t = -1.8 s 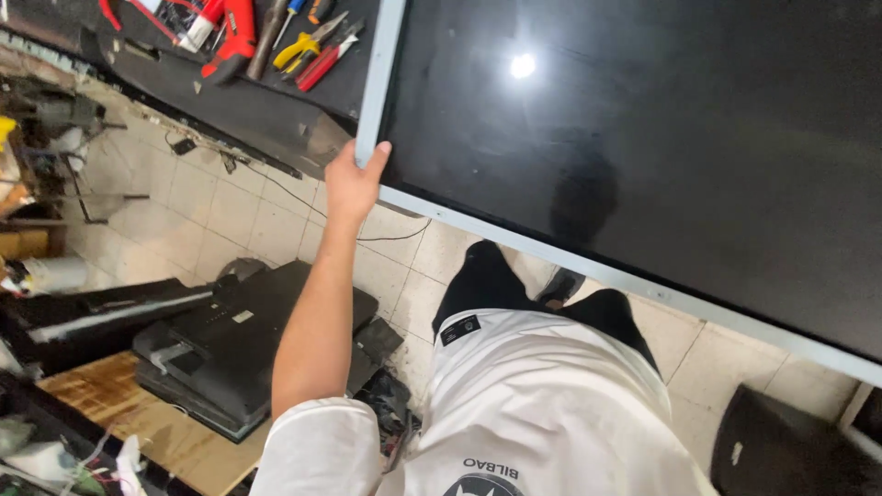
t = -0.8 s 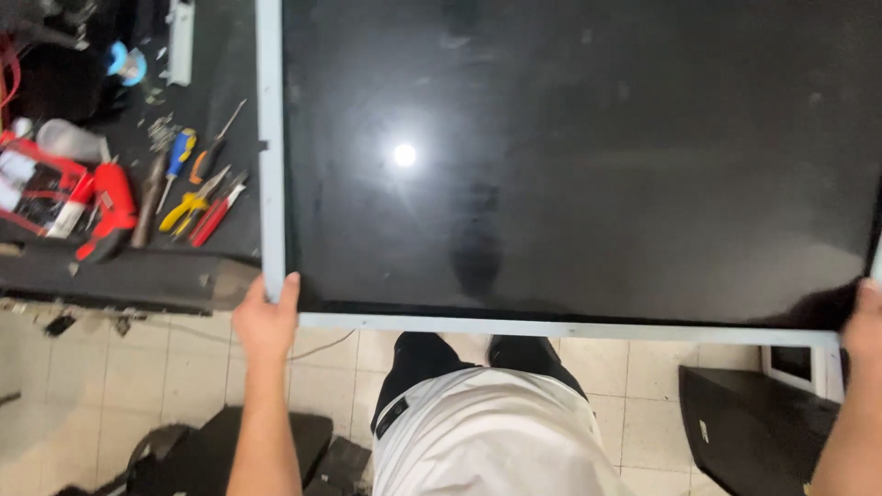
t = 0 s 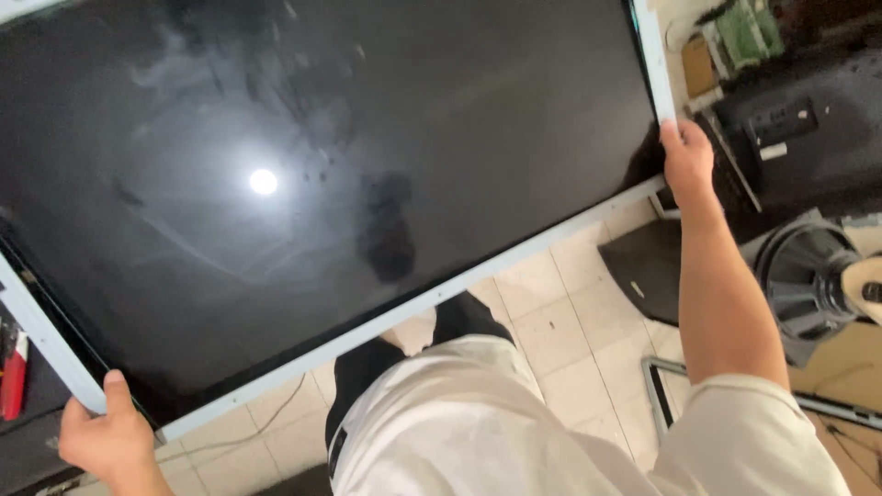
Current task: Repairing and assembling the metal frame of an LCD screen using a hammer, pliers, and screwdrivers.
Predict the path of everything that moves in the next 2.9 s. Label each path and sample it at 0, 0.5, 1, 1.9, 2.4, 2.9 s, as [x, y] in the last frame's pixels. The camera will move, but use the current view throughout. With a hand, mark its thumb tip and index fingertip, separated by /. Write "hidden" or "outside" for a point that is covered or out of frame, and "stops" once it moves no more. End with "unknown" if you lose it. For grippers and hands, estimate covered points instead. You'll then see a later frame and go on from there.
LCD screen with metal frame: [324, 158] [360, 163] [386, 188] [321, 359] [326, 361] [327, 348]
left hand: [112, 375]/[113, 400] [130, 384]/[131, 410] [162, 384]/[136, 378] [148, 401]/[146, 370] [153, 398]/[161, 365] [163, 393]/[159, 354]
right hand: [666, 123]/[668, 145] [675, 122]/[670, 132] [414, 318]/[410, 288] [229, 405]/[228, 381] [244, 404]/[246, 385] [261, 395]/[250, 371]

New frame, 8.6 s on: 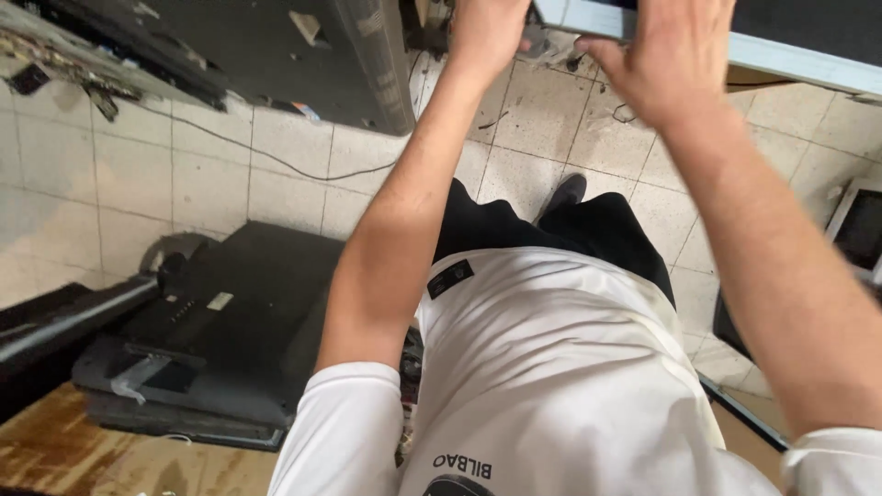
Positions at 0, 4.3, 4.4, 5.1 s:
LCD screen with metal frame: [786, 30] outside outside outside
right hand: [581, 50]/outside outside outside outside

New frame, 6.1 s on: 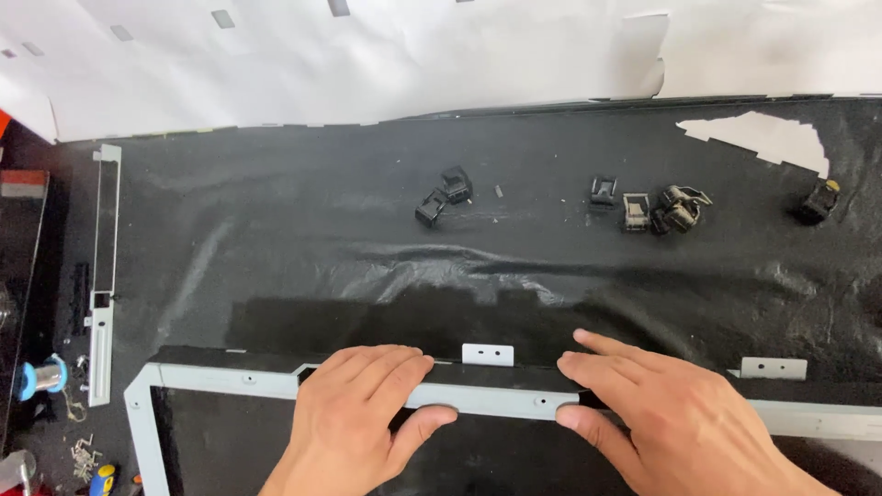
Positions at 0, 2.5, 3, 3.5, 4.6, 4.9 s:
LCD screen with metal frame: [524, 462] [474, 431] [531, 479] [483, 466] [468, 473] [460, 467]
rusty steel hammer head: hidden hidden outside [561, 233] [587, 267] [573, 250]
left hand: [455, 411]/[428, 365] outside outside [576, 243]/[546, 214] [595, 251]/[561, 243] [591, 268]/[562, 257]

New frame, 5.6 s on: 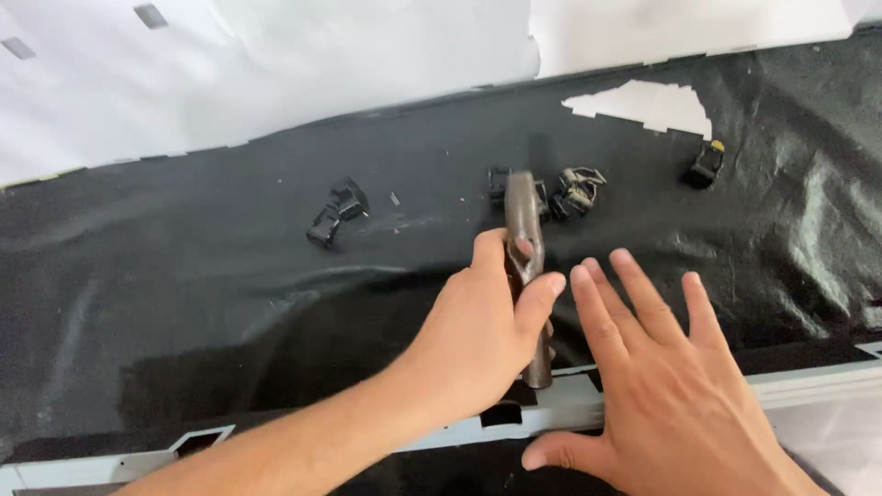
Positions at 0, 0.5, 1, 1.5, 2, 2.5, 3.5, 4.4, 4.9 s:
LCD screen with metal frame: [469, 468] [471, 463] [604, 463] [512, 463] [493, 465] [483, 466] [452, 470] [449, 466] [455, 457]
rusty steel hammer head: [528, 276] [535, 272] [457, 255] [530, 256] [518, 274] [507, 266] [443, 230] [295, 253] [273, 373]
left hand: [548, 250]/[512, 246] [561, 271]/[535, 259] [481, 251]/[470, 245] [566, 251]/[542, 258] [548, 255]/[505, 245] [533, 277]/[510, 274] [481, 260]/[466, 249] [333, 290]/[316, 290] [312, 455]/[240, 429]
right hand: [523, 445]/[583, 270] [522, 458]/[567, 298] [674, 388]/[731, 333] [623, 413]/[603, 341] [598, 405]/[583, 358] [604, 410]/[587, 360] [620, 403]/[601, 359] [629, 397]/[610, 356] [628, 380]/[603, 343]

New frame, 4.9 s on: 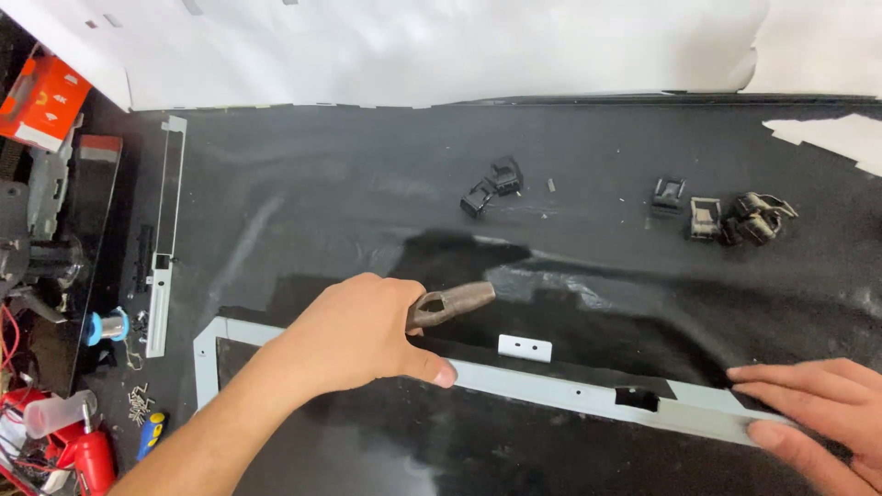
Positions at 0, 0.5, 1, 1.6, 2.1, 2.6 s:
LCD screen with metal frame: [524, 448] [528, 454] [503, 436] [448, 462] [391, 487] outside
rusty steel hammer head: [430, 309] [440, 323] [455, 318] [172, 265] [203, 351] [208, 418]
left hand: [449, 388]/[395, 346] [451, 386]/[396, 335] [449, 386]/[409, 329] [238, 283]/[226, 291] [226, 338]/[218, 365] [231, 412]/[209, 429]
right hand: [761, 430]/[737, 384] [523, 406]/[543, 393] [520, 403]/[540, 399] [500, 381]/[501, 335] [367, 352]/[407, 371] [415, 318]/[443, 310]

